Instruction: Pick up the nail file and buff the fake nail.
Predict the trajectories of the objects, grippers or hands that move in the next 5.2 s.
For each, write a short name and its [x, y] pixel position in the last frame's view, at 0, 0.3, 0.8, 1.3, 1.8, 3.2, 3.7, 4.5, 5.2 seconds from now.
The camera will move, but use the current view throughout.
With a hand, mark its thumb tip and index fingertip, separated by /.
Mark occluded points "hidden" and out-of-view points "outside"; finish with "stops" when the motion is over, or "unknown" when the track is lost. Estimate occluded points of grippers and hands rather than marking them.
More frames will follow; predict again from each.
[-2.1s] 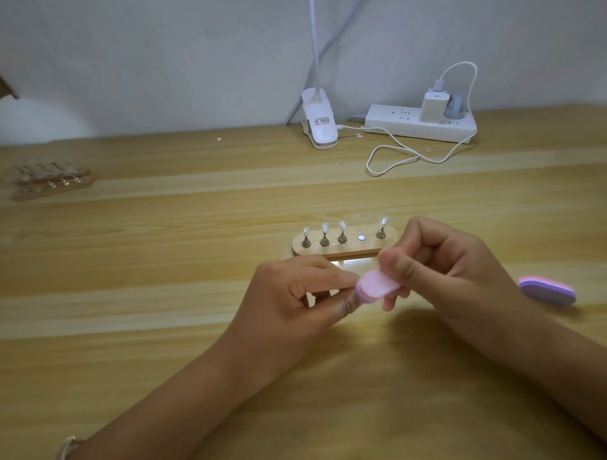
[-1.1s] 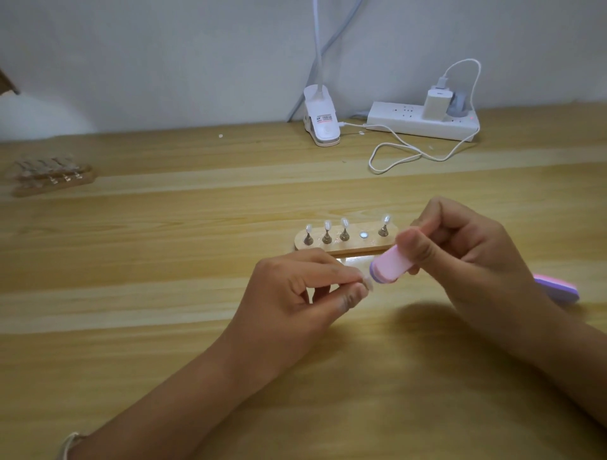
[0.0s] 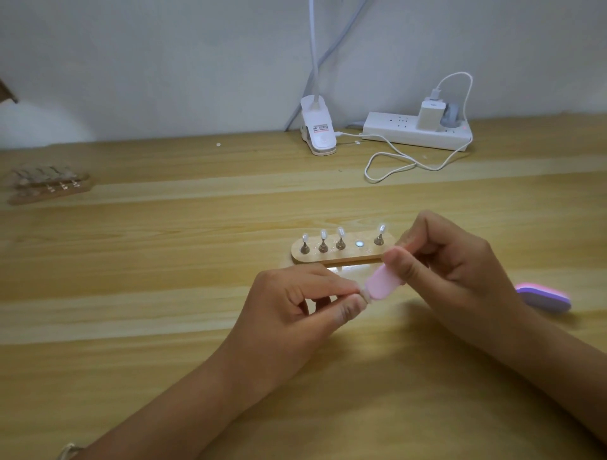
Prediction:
pink and purple nail buffer: [385, 280] [373, 296] [367, 294] [380, 278] [384, 276] [368, 298] [387, 271] stops
fake nail on metal holder: [364, 295] hidden hidden hidden [360, 282] hidden [362, 280] stops
left hand: [361, 300]/[369, 296] [364, 301]/[372, 295] [372, 301]/[377, 296] [364, 296]/[372, 295] [356, 289]/[369, 289] [355, 282]/[368, 292] [355, 284]/[370, 297] [359, 289]/[375, 302] [356, 285]/[369, 293]
right hand: [389, 245]/[401, 259] [375, 255]/[393, 273] [378, 261]/[392, 277] [385, 247]/[397, 267] [390, 247]/[403, 264] [388, 256]/[391, 268] [404, 237]/[418, 254] [402, 241]/[407, 264] [406, 230]/[412, 257]

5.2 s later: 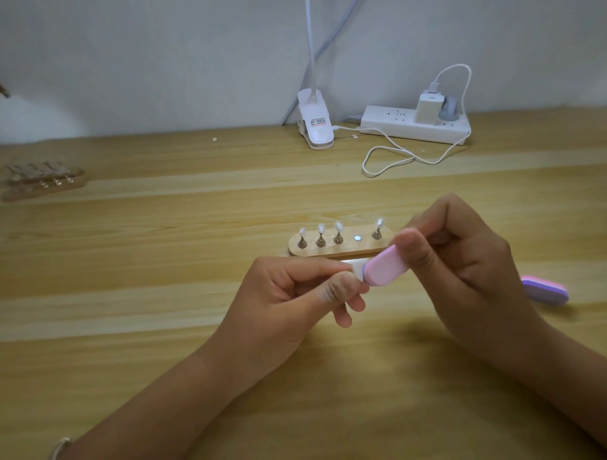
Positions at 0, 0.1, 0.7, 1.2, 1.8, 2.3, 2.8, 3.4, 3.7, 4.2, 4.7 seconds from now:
pink and purple nail buffer: [387, 266] [397, 253] [383, 277] [386, 277] [386, 284] [382, 288] [375, 307] [382, 297] [386, 291] [387, 279] [391, 263]
fake nail on metal holder: [358, 271] [360, 270] hidden hidden [363, 286] [361, 284] [362, 287] [362, 290] [362, 291] [363, 291] [364, 285]
left hand: [354, 279]/[367, 287] [353, 278]/[368, 292] [366, 284]/[377, 304] [358, 282]/[372, 305] [359, 287]/[370, 322] [356, 287]/[357, 324] [359, 289]/[364, 328] [359, 292]/[359, 333] [359, 291]/[359, 333] [360, 288]/[360, 328] [360, 296]/[372, 318]
right hand: [404, 223]/[411, 250] [416, 220]/[419, 239] [397, 235]/[397, 256] [396, 244]/[403, 258] [391, 252]/[397, 266] [389, 251]/[395, 268] [387, 263]/[389, 272] [391, 257]/[395, 269] [393, 252]/[398, 266] [398, 240]/[405, 257] [403, 231]/[408, 246]

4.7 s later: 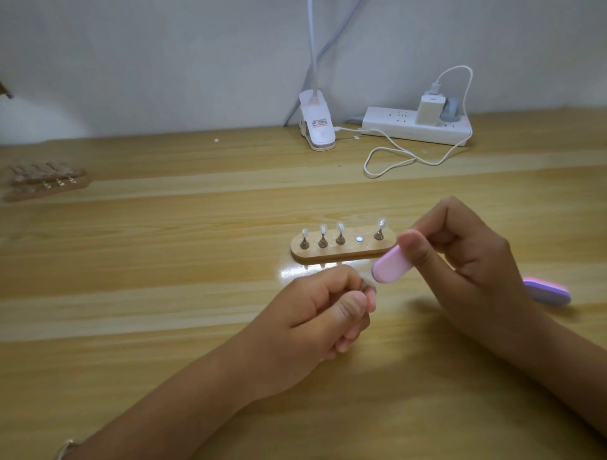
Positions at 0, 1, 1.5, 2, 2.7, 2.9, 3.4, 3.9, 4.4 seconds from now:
pink and purple nail buffer: [394, 264] [388, 275] [399, 272] [398, 274] [381, 276] [373, 286] [365, 309] [399, 255] [407, 289]
fake nail on metal holder: [367, 285] [367, 287] [371, 285] [370, 283] [364, 291] [362, 289] [358, 284] [354, 274] [352, 272]
left hand: [363, 297]/[375, 319] [362, 293]/[376, 315] [359, 286]/[379, 316] [357, 284]/[372, 316] [359, 294]/[375, 284] [359, 295]/[373, 285] [356, 292]/[368, 285] [350, 286]/[364, 287] [354, 284]/[337, 274]
right hand: [405, 232]/[410, 247] [398, 242]/[407, 254] [409, 242]/[418, 256] [404, 235]/[413, 254] [383, 247]/[402, 266] [374, 255]/[395, 270] [374, 269]/[384, 284] [401, 225]/[417, 235] [372, 293]/[354, 262]

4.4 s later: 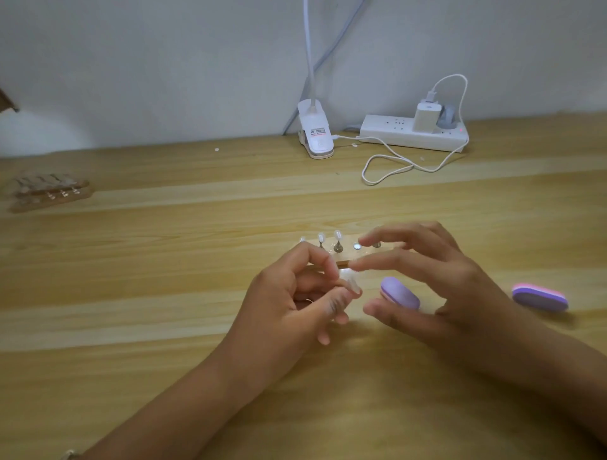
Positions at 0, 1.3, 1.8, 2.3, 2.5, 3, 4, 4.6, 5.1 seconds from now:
fake nail on metal holder: [349, 281] [358, 241] stops
small metal nail holder: [377, 245] [378, 241] [362, 294] [392, 314] [402, 312] [389, 306] [361, 293] [358, 300] [334, 273]
clear fake nail tip: hidden [380, 229] [355, 259] [373, 237] [375, 236] [389, 232] [367, 292] [360, 302] [339, 270]
left hand: [350, 293]/[333, 282] [307, 282]/[311, 262] [350, 285]/[351, 250] [375, 335]/[388, 301] [373, 319]/[407, 301] [406, 293]/[408, 293] [352, 297]/[363, 314] [349, 294]/[370, 316] [332, 277]/[349, 298]
right hand: [368, 302]/[351, 271] [373, 243]/[372, 233] [361, 289]/[336, 258] [370, 251]/[362, 232] [371, 251]/[363, 230] [382, 245]/[375, 229] [368, 306]/[365, 274] [360, 326]/[370, 296] [381, 284]/[374, 244]

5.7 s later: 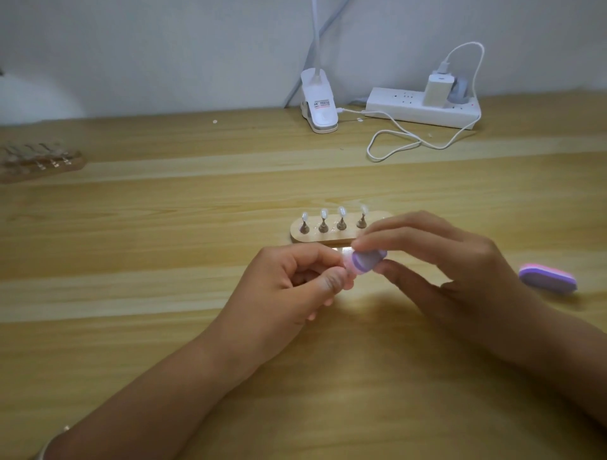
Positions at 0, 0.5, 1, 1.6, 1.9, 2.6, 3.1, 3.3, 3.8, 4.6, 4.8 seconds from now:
pink and purple nail buffer: [366, 259] [350, 279] [350, 281] [356, 274] [361, 265] [358, 266] [362, 258] [386, 220] [423, 231] [441, 231] [434, 236]
small metal nail holder: hidden hidden hidden hidden hidden hidden hidden [341, 259] [330, 248] [346, 251] [348, 253]
left hand: [348, 274]/[358, 274] [354, 275]/[367, 286] [357, 272]/[365, 290] [350, 266]/[363, 281] [343, 264]/[358, 280] [352, 263]/[361, 282] [352, 264]/[366, 270] [335, 258]/[347, 271] [323, 250]/[340, 258] [344, 253]/[352, 259] [348, 258]/[356, 260]
right hand: [380, 262]/[360, 246] [372, 270]/[347, 260] [371, 267]/[350, 262] [376, 262]/[358, 257] [376, 259]/[359, 253] [377, 258]/[356, 250] [380, 250]/[361, 242] [397, 222]/[384, 210] [409, 240]/[392, 231] [380, 223]/[373, 243] [380, 233]/[366, 248]

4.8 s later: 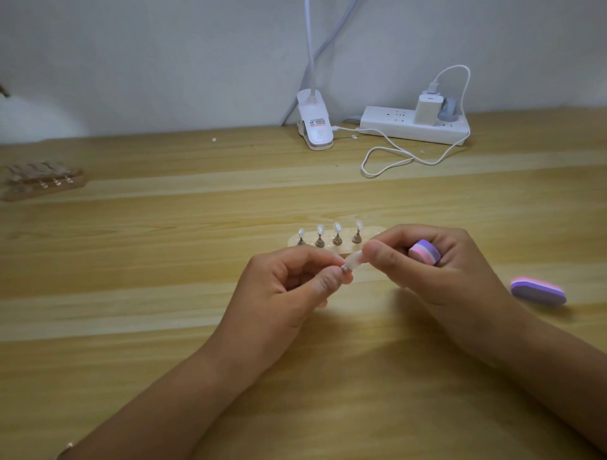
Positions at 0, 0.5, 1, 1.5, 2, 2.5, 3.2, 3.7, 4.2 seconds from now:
pink and purple nail buffer: [424, 253] [413, 267] [407, 266] [372, 267] [359, 268] [349, 280] [354, 282] [364, 266] [365, 264]
clear fake nail tip: [353, 260] [349, 269] [348, 272] [344, 270] hidden hidden hidden [347, 259] [345, 258]
right hand: [373, 250]/[360, 265] [351, 259]/[358, 275] [347, 265]/[367, 261] [371, 280]/[357, 258] [366, 275]/[350, 251] [360, 286]/[343, 266] [363, 283]/[352, 263] [371, 271]/[361, 252] [367, 276]/[360, 250]

